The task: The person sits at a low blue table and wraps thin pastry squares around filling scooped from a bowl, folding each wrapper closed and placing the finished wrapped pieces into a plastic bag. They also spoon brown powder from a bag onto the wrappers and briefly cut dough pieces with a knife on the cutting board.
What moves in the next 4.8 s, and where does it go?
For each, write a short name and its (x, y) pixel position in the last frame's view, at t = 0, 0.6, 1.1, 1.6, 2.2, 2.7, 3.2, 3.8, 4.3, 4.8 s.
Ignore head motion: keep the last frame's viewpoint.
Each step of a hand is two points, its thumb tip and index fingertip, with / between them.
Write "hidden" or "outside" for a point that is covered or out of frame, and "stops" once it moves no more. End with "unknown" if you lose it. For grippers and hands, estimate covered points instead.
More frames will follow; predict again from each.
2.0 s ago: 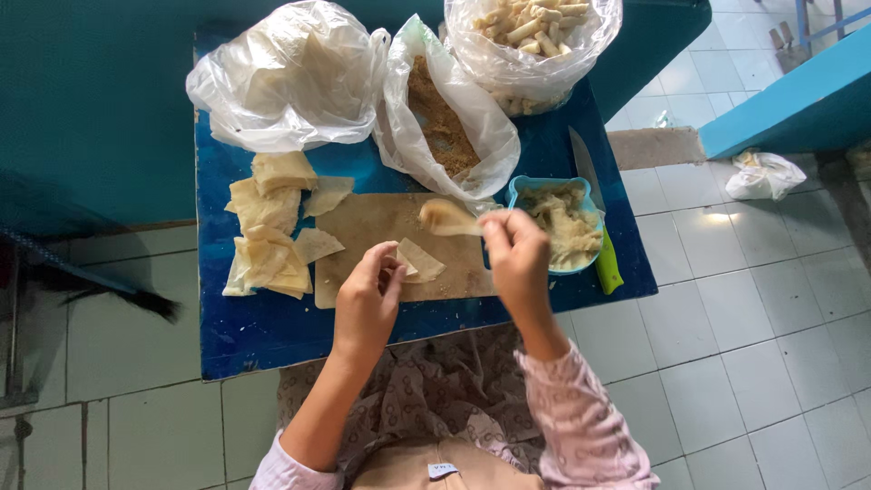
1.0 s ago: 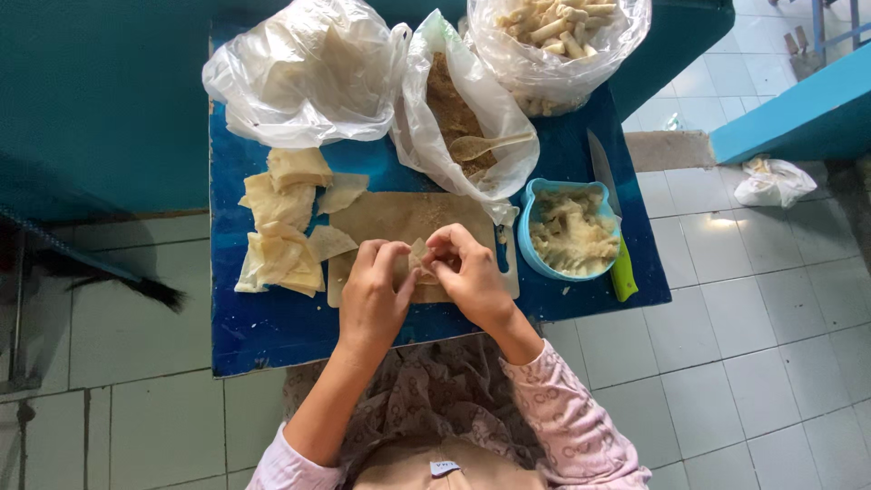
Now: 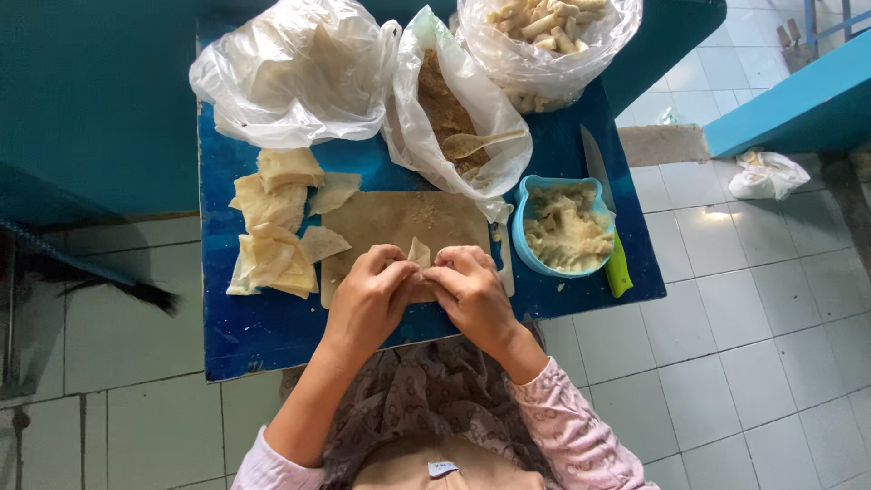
left hand: (413, 279)/(411, 269) (416, 267)/(406, 257) (409, 263)/(402, 258) (407, 268)/(402, 259) (390, 294)/(398, 250) (358, 288)/(374, 233) (331, 282)/(323, 235) (342, 280)/(326, 237) (347, 279)/(332, 236) (273, 270)/(261, 244)
right hand: (433, 282)/(431, 270) (424, 266)/(429, 261) (424, 260)/(427, 257) (421, 268)/(424, 258) (427, 292)/(421, 256) (413, 276)/(411, 260) (411, 266)/(411, 242) outside outside (324, 167)/(325, 161)

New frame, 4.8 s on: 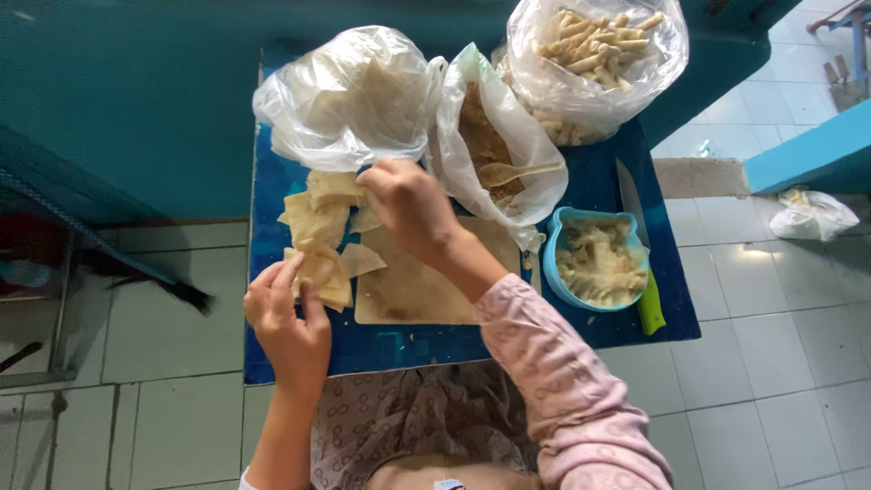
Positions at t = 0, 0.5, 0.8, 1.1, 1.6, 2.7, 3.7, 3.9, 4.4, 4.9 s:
stack of pastry wrappers: (335, 188) (360, 164) (373, 274) (406, 288) (390, 301) (342, 291) (347, 286) (346, 283) (371, 256) (361, 265)
thin torn pastry wrapper: hidden hidden hidden hidden (456, 267) (403, 181) stops
thin pastry wrapper: hidden hidden hidden hidden hidden hidden (429, 238) (480, 235) (452, 280) (465, 284)
left hand: (310, 284)/(301, 259) (328, 278)/(322, 255) (334, 260)/(398, 241) (356, 274)/(417, 251) (384, 288)/(404, 263) (287, 292)/(337, 246) (334, 281)/(354, 251) (343, 273)/(358, 252) (374, 250)/(351, 216) (447, 285)/(445, 280)
right hand: (365, 189)/(366, 184) (366, 158)/(362, 148) (410, 319)/(387, 295) (411, 308)/(414, 286) (479, 248)/(471, 248) (425, 186)/(422, 178) (463, 232)/(455, 230) (495, 239)/(494, 239) (477, 281)/(482, 277) (643, 288)/(656, 270)

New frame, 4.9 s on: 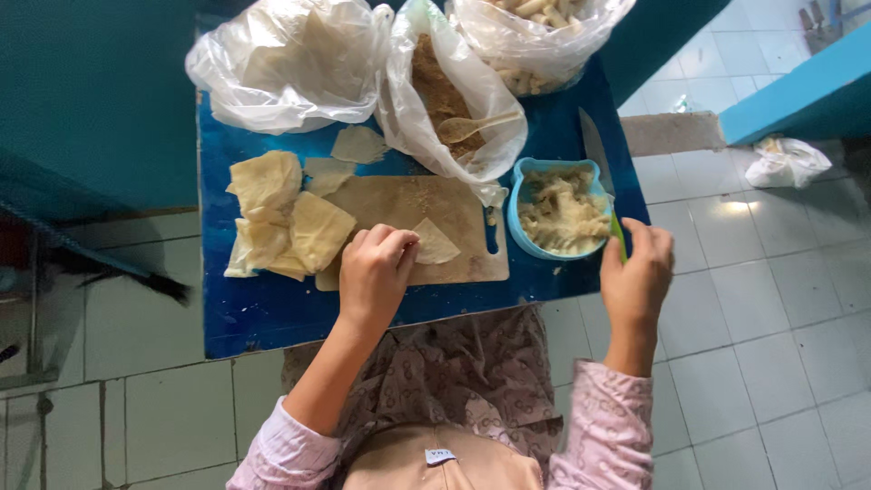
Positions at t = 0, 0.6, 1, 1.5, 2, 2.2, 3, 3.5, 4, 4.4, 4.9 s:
green-handled knife: (607, 204) (602, 245) (466, 295) (464, 301) (466, 302) (466, 303) (465, 302) (466, 307) (457, 308) (453, 306) (449, 303)
thin pastry wrapper: (431, 244) (426, 250) (419, 252) (417, 256) (416, 257) (418, 257) (422, 249) stops
left hand: (414, 246)/(411, 241) (409, 252)/(404, 245) (406, 254)/(407, 244) (409, 254)/(410, 244) (409, 253)/(408, 246) (409, 254)/(409, 248) (410, 252)/(409, 249) (400, 262)/(403, 252) (405, 279)/(413, 250) (406, 279)/(411, 250) (408, 264)/(404, 245)
right hand: (611, 235)/(623, 216) (604, 303)/(602, 273) (487, 344)/(482, 303) (485, 348)/(479, 307) (491, 347)/(481, 309) (489, 350)/(482, 309) (492, 345)/(479, 306) (492, 347)/(481, 309) (478, 353)/(470, 313) (476, 348)/(467, 310) (473, 346)/(462, 309)

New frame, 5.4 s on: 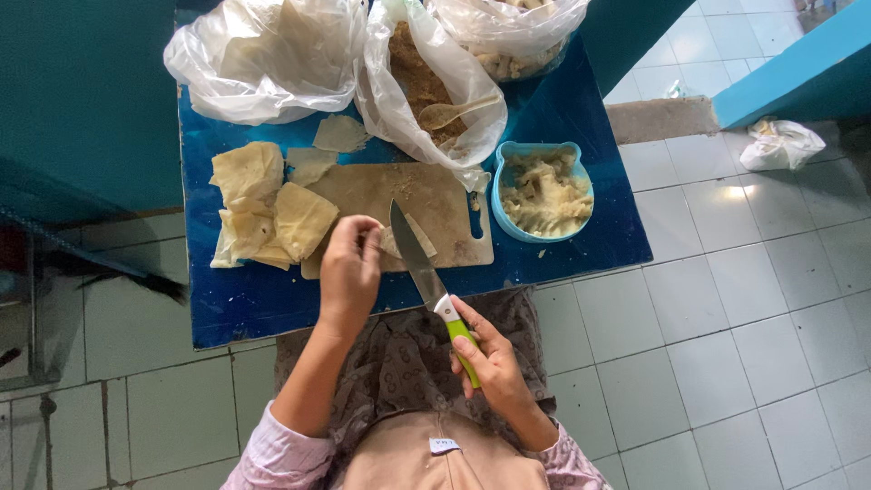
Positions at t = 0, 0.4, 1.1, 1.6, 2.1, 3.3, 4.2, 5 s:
green-handled knife: (438, 295) (450, 289) (450, 291) (619, 225) (603, 202) stops
thin pastry wrapper: (401, 241) (401, 241) (399, 244) (380, 253) (391, 263) (417, 199) stops
left hand: (378, 230)/(377, 228) (346, 242)/(354, 234) (387, 226)/(394, 232) (359, 249)/(365, 245) (376, 256)/(374, 253) (320, 148)/(317, 112) (249, 253)/(239, 245) (308, 222)/(345, 210)
right hand: (457, 341)/(453, 302) (474, 338)/(465, 298) (482, 335)/(460, 303) (608, 277)/(634, 242) (547, 256)/(537, 246) (437, 211)/(434, 174) (320, 200)/(326, 191) (352, 231)/(345, 220)

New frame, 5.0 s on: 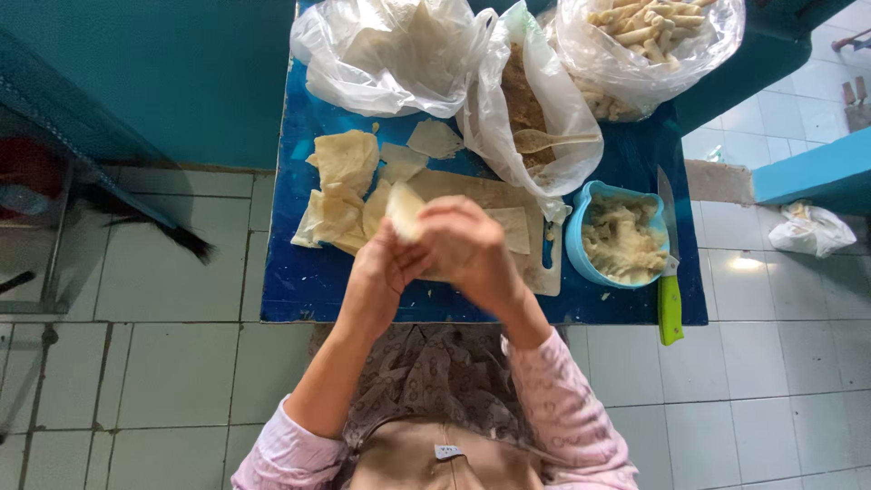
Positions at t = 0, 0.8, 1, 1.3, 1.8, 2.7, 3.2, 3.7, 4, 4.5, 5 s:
stack of pastry wrappers: (404, 214) (415, 255) (408, 221) (415, 221) (409, 211) (409, 211) (409, 211) (409, 211) (409, 211) (409, 211) (391, 204)
thin pastry wrapper: (509, 229) (509, 229) (509, 229) (509, 229) (507, 212) (484, 254) (502, 255) (486, 203) (457, 209) (465, 211) (465, 211)
thin pastry wrapper: hidden (456, 243) (492, 242) (451, 250) (464, 256) (475, 260) (493, 260) (482, 207) (456, 212) (465, 214) (465, 214)
left hand: (383, 221)/(416, 215) (412, 249)/(401, 206) (393, 224)/(381, 196) (389, 189)/(381, 142) (384, 196)/(375, 136) (446, 250)/(442, 244) (462, 248)/(458, 244) (399, 220)/(405, 190) (398, 225)/(404, 195) (380, 219)/(385, 187) (366, 230)/(368, 221)
right hand: (430, 241)/(426, 229) (481, 244)/(480, 244) (524, 239)/(522, 239) (477, 277)/(472, 263) (512, 213)/(514, 214) (488, 253)/(497, 253) (497, 261)/(506, 257) (482, 203)/(495, 175) (465, 207)/(480, 172) (474, 223)/(487, 194) (413, 201)/(418, 198)

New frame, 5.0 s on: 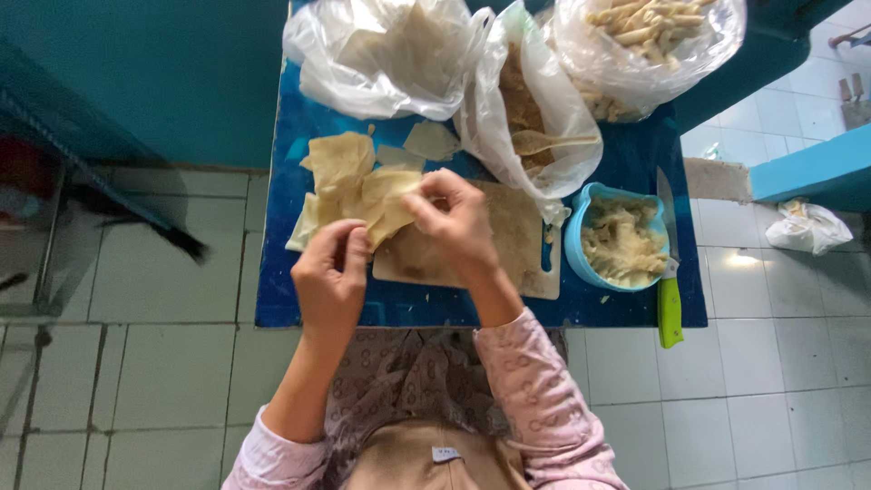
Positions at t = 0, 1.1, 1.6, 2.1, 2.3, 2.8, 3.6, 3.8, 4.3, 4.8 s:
thin pastry wrapper: (395, 195) (451, 239) (449, 237) stops
thin pastry wrapper: hidden hidden hidden (359, 190) (389, 179) (419, 216) (475, 236) (456, 234) stops
thin pastry wrapper: hidden hidden hidden hidden hidden (416, 223) (389, 251) (412, 263) (448, 270) (446, 251)
left hand: (360, 232)/(362, 223) (435, 252)/(429, 248) (352, 227)/(345, 218) (341, 213)/(363, 206) (352, 219)/(356, 209) (354, 233)/(424, 221) (364, 246)/(385, 233) (396, 255)/(405, 242) (435, 266)/(423, 256) (409, 243)/(405, 234)
right hand: (408, 202)/(413, 199) (469, 230)/(474, 189) (420, 223)/(415, 211) (379, 196)/(372, 189) (405, 172)/(398, 166) (410, 259)/(418, 244) (507, 226)/(496, 221) (476, 265)/(477, 256) (472, 269)/(474, 262) (465, 253)/(478, 228)

